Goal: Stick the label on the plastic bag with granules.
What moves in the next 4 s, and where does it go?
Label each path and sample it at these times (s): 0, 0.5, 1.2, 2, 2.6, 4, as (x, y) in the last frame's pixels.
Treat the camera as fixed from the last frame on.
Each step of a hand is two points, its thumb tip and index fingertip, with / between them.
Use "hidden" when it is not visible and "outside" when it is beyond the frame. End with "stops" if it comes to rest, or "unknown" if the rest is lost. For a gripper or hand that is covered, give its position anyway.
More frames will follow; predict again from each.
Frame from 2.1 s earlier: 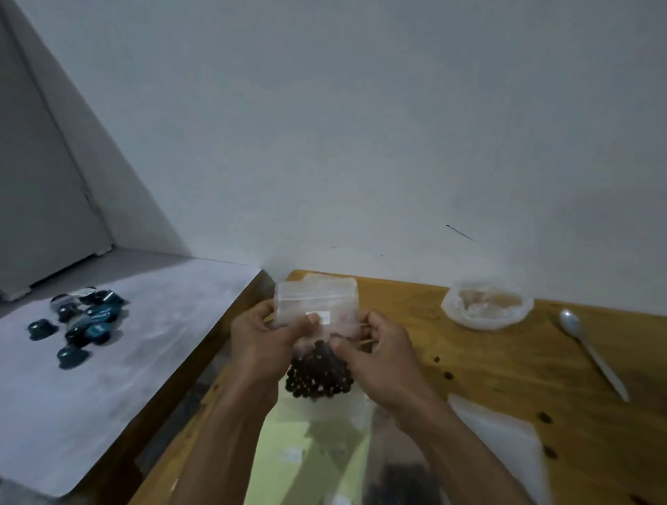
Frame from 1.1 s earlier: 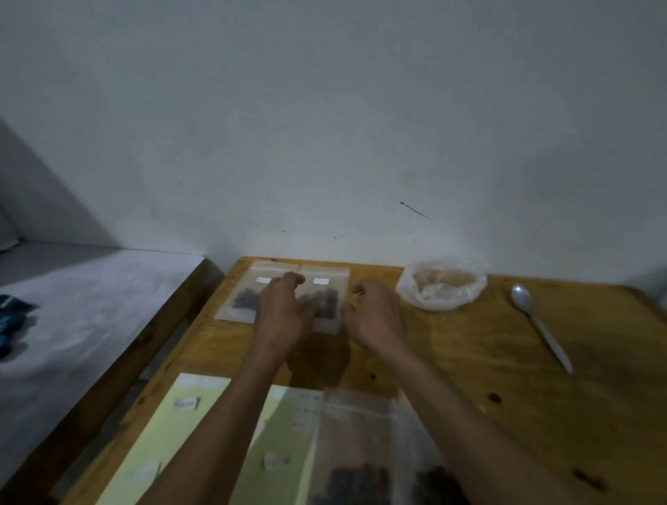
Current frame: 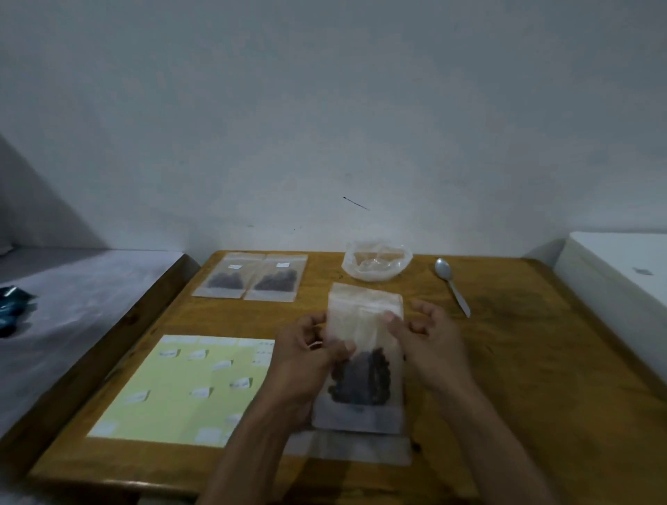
translucent pouch of dark granules: (362, 360) (173, 370) (118, 397) (148, 385) (177, 351) (232, 269)
small white label: (241, 383) hidden hidden hidden (193, 315) (239, 256)
left hand: (352, 346)/(344, 319) (165, 317)/(181, 324) (105, 340)/(123, 351) (164, 333)/(171, 325) (188, 319)/(178, 299) (227, 262)/(215, 253)
right hand: (384, 313)/(400, 299) (228, 301)/(230, 324) (239, 374)/(255, 392) (170, 332)/(178, 336) (190, 319)/(207, 293) (239, 258)/(251, 253)

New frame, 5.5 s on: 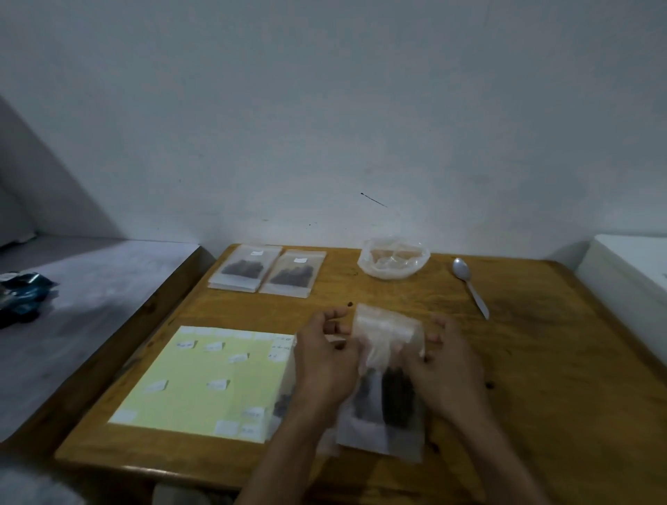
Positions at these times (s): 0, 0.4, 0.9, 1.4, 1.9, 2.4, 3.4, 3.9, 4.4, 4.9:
translucent pouch of dark granules: (384, 382) (300, 357) (130, 383) (129, 383) (171, 366) (217, 326) (295, 270) stops
translucent pouch of dark granules: (286, 404) (286, 404) (286, 404) (286, 404) (286, 404) (286, 404) (286, 404) (286, 404) (310, 390) (270, 361)
small white label: (214, 347) hidden hidden hidden (164, 327) (216, 291) (297, 252) stops
left hand: (361, 336)/(349, 309) (274, 307)/(290, 312) (100, 340)/(111, 345) (96, 337)/(109, 342) (144, 315)/(166, 320) (212, 292)/(211, 284) (294, 261)/(281, 251) (300, 315)/(280, 302) (323, 358)/(300, 324) (265, 309)/(272, 321)
right hand: (396, 339)/(425, 311) (321, 292)/(313, 302) (219, 331)/(233, 345) (211, 337)/(217, 345) (162, 318)/(173, 321) (213, 286)/(246, 254) (302, 261)/(315, 253) (325, 321)/(337, 302) (331, 362)/(344, 344) (307, 304)/(306, 308)

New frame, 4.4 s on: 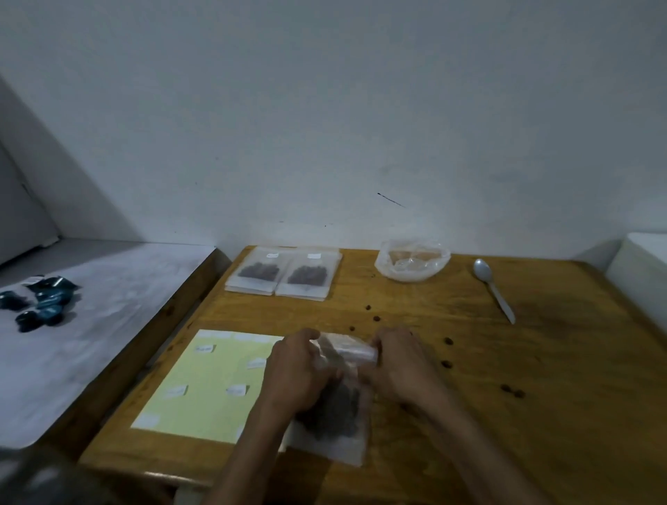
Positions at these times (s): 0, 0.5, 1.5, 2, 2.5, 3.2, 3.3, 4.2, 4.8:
translucent pouch of dark granules: (333, 401) (311, 367) (150, 422) (211, 397) (238, 384) (270, 315) (269, 299) (288, 272) (284, 273)
small white label: (237, 390) hidden hidden (189, 352) (222, 333) (270, 276) (269, 262) (290, 251) (293, 255)
left hand: (343, 364)/(318, 329) (285, 316)/(292, 328) (91, 370)/(112, 379) (164, 333)/(185, 341) (227, 339)/(224, 324) (264, 289)/(252, 274) (263, 276)/(252, 264) (280, 270)/(270, 251) (342, 317)/(337, 306)
right hand: (351, 369)/(364, 350) (327, 311)/(327, 314) (232, 387)/(247, 401) (191, 341)/(190, 340) (224, 323)/(229, 311) (274, 273)/(300, 254) (276, 284)/(292, 260) (291, 265)/(307, 255) (382, 304)/(382, 299)

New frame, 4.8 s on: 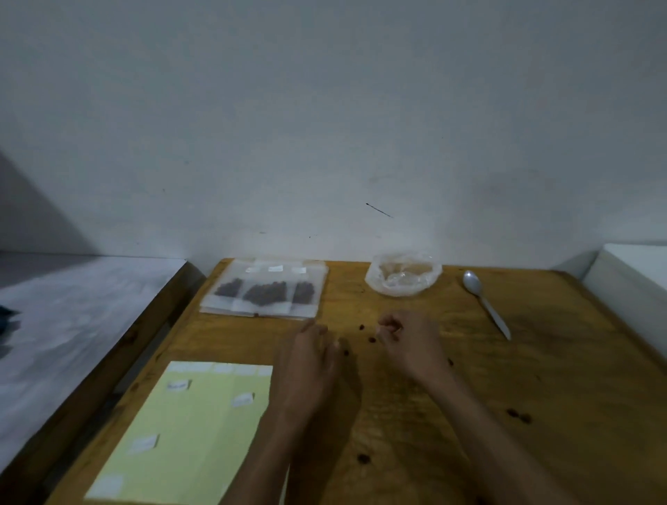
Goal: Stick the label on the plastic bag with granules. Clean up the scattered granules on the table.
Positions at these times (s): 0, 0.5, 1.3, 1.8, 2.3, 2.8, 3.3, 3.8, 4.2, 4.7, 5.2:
handful of loose dark granules: hidden (389, 336) (395, 335) (399, 334) (410, 346) (423, 359) (437, 373) (395, 417) (423, 433) (462, 455) (505, 481)
left hand: (337, 342)/(330, 329) (330, 352)/(324, 339) (328, 357)/(322, 347) (329, 356)/(320, 341) (330, 356)/(322, 343) (328, 355)/(321, 343) (329, 358)/(323, 349) (330, 360)/(321, 349) (331, 360)/(324, 360) (381, 382)/(369, 390) (383, 388)/(372, 373)
right hand: (378, 325)/(378, 318) (376, 328)/(374, 331) (343, 349)/(344, 343) (389, 320)/(390, 323) (359, 315)/(362, 326) (361, 321)/(366, 331) (435, 349)/(441, 356) (359, 416)/(371, 439) (375, 447)/(380, 460) (460, 490)/(462, 492) (486, 453)/(488, 467)

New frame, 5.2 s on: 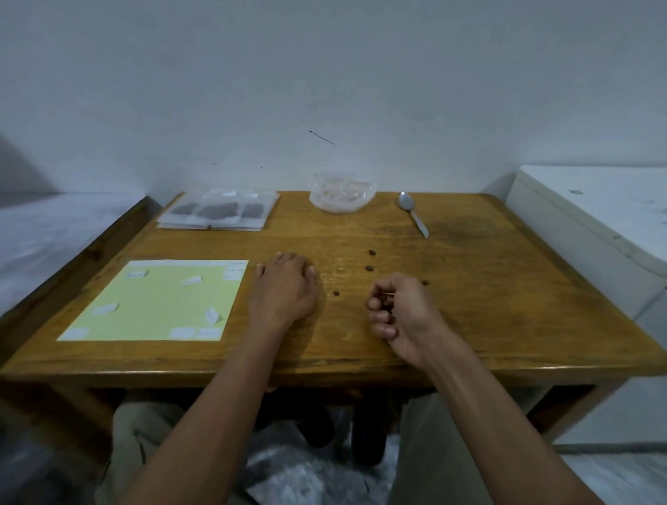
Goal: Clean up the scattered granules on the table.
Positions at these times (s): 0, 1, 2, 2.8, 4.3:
handful of loose dark granules: (388, 303) (403, 265) hidden (456, 267) hidden
left hand: (311, 266)/(306, 261) (311, 267)/(305, 257) (356, 256)/(346, 252) (362, 260)/(349, 252) (386, 264)/(374, 259)
right hand: (378, 289)/(374, 292) (393, 258)/(392, 259) (403, 236)/(396, 237) (449, 250)/(445, 251) (423, 269)/(425, 279)

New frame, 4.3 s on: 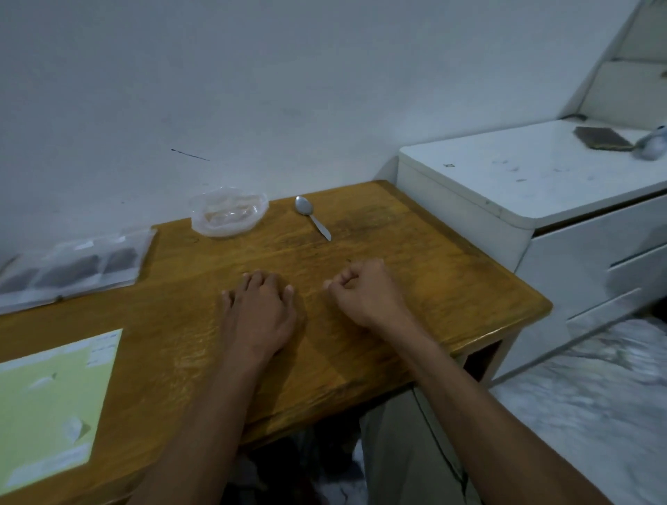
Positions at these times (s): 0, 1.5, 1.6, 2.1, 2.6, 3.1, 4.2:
left hand: (290, 285)/(279, 280) (551, 310)/(526, 287) (551, 310)/(526, 287) (551, 310)/(527, 284) (549, 315)/(531, 285) (565, 295)/(538, 268) (216, 240)/(170, 203)
right hand: (328, 281)/(333, 291) (654, 499)/outside (647, 500)/outside (605, 499)/outside (623, 434)/(644, 456) (594, 310)/(608, 305) (246, 230)/(262, 192)

